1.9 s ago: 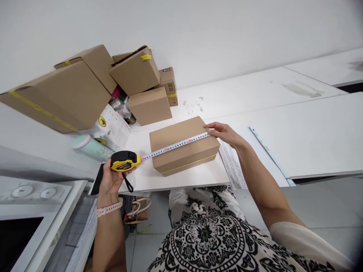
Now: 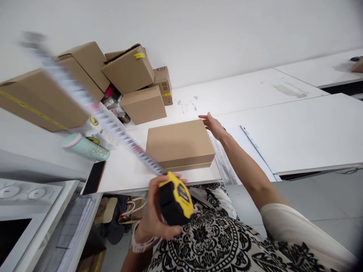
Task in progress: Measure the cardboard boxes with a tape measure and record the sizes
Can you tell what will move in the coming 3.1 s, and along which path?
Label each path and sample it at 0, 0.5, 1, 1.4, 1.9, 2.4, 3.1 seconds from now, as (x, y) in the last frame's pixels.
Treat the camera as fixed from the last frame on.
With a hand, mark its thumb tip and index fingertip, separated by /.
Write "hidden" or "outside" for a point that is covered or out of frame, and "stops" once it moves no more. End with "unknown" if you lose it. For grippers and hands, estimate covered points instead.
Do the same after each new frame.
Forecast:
yellow and black tape measure: (175, 201) (137, 183) (125, 159) (207, 194) (228, 212) (237, 216) (227, 215)
left hand: (180, 229)/(168, 180) (130, 189)/(130, 165) (120, 169)/(117, 141) (203, 206)/(204, 167) (227, 212)/(225, 181) (241, 229)/(231, 184) (231, 233)/(219, 172)
right hand: (207, 111)/(197, 118) (204, 127)/(197, 132) unknown

